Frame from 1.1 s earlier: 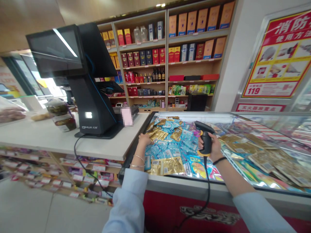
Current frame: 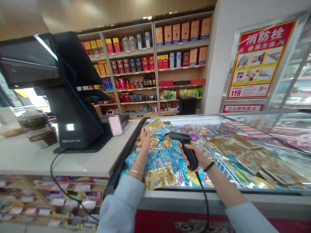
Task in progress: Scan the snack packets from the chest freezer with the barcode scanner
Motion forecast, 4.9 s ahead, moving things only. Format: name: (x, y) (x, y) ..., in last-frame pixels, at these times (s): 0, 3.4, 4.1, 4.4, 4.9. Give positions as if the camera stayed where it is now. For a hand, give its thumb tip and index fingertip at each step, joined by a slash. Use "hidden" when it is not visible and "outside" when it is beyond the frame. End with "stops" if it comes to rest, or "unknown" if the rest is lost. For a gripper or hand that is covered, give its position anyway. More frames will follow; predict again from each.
black and yellow barcode scanner: (187, 149) outside outside outside outside
gold snack packet: (155, 126) (226, 144) hidden hidden hidden
left hand: (149, 129)/(148, 128) (217, 137)/(214, 134) (215, 135)/(215, 136) stops
right hand: (184, 144)/(180, 148) outside outside outside/(307, 161) outside/(309, 162)

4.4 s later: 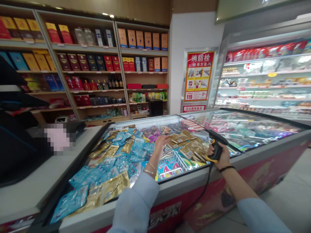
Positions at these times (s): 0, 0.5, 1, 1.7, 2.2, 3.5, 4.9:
black and yellow barcode scanner: (217, 146) (218, 144) (219, 147) (217, 146) (185, 140) (136, 149) (131, 154)
gold snack packet: hidden hidden hidden hidden hidden (110, 152) (105, 141)
left hand: (166, 135)/(166, 137) (166, 135)/(166, 136) (166, 135)/(168, 136) (167, 135)/(169, 136) (134, 120)/(138, 120) (108, 159)/(103, 158) (95, 143)/(98, 140)
right hand: (218, 143)/(213, 143) (218, 143)/(214, 144) (218, 145)/(217, 143) (217, 145)/(213, 144) (185, 137)/(180, 137) (134, 143)/(132, 149) (128, 149)/(126, 155)

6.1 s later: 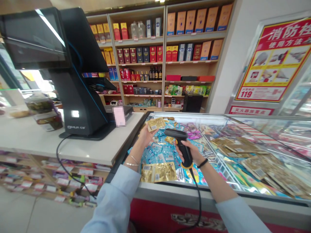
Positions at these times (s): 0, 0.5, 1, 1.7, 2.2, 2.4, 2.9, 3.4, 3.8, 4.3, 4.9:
black and yellow barcode scanner: (182, 146) (182, 145) (195, 144) outside outside outside outside (263, 143) (192, 138) (186, 140) (185, 140)
gold snack packet: (156, 124) (156, 127) (184, 132) (241, 144) (254, 151) hidden hidden hidden hidden hidden hidden
right hand: (181, 142)/(175, 145) (181, 141)/(176, 145) (196, 137)/(188, 142) outside outside outside outside (267, 138)/(253, 139) (190, 134)/(186, 137) (186, 135)/(181, 137) (185, 135)/(182, 140)

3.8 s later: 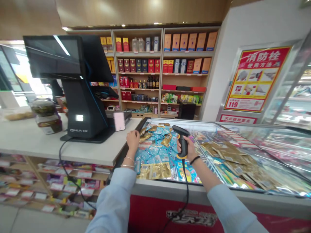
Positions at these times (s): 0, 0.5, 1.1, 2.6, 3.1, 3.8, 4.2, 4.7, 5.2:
black and yellow barcode scanner: (183, 140) (178, 143) (178, 143) (174, 146) (175, 146) (223, 160) (286, 170) (290, 174) (289, 176)
gold snack packet: (145, 137) (145, 137) (145, 136) (148, 129) (147, 130) (180, 135) (207, 139) (225, 151) (222, 149)
left hand: (136, 132)/(137, 133) (141, 139)/(137, 139) (143, 141)/(139, 138) (143, 130)/(142, 129) (142, 131)/(140, 130) unknown
right hand: (182, 137)/(178, 140) (179, 138)/(174, 140) (178, 138)/(175, 142) (172, 141)/(169, 143) (173, 140)/(169, 143) (224, 153)/(216, 155) (290, 167)/(276, 165) (295, 171)/(282, 168) (292, 170)/(280, 169)

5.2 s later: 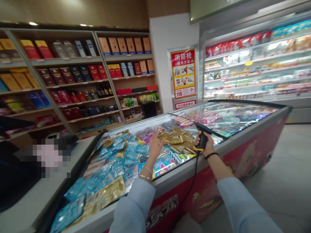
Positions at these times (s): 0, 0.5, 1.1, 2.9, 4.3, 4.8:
black and yellow barcode scanner: (203, 137) (191, 137) (136, 148) (133, 150) (133, 152) (164, 150)
blue snack packet: hidden hidden (117, 149) (114, 153) (108, 150) hidden
left hand: (162, 138)/(158, 133) (103, 139)/(102, 136) (115, 153)/(114, 148) (113, 155)/(114, 150) (105, 150)/(107, 146) unknown
right hand: (203, 132)/(199, 134) (191, 133)/(188, 135) (133, 143)/(133, 149) (131, 146)/(128, 151) (130, 147)/(130, 153) (163, 142)/(162, 150)

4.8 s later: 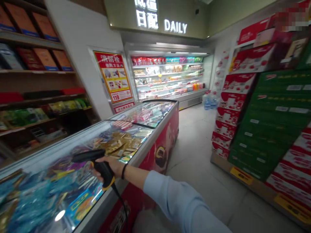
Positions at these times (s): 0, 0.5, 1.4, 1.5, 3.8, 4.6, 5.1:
black and yellow barcode scanner: (100, 166) (134, 132) (135, 136) (135, 136) (43, 194) (44, 191) (44, 191)
blue snack packet: hidden hidden (103, 151) (103, 152) (88, 161) stops
right hand: (96, 158)/(96, 168) (134, 127)/(129, 132) (134, 132)/(131, 135) (133, 133)/(131, 136) (33, 192)/(39, 197) (35, 190)/(42, 196) (35, 190)/(42, 195)

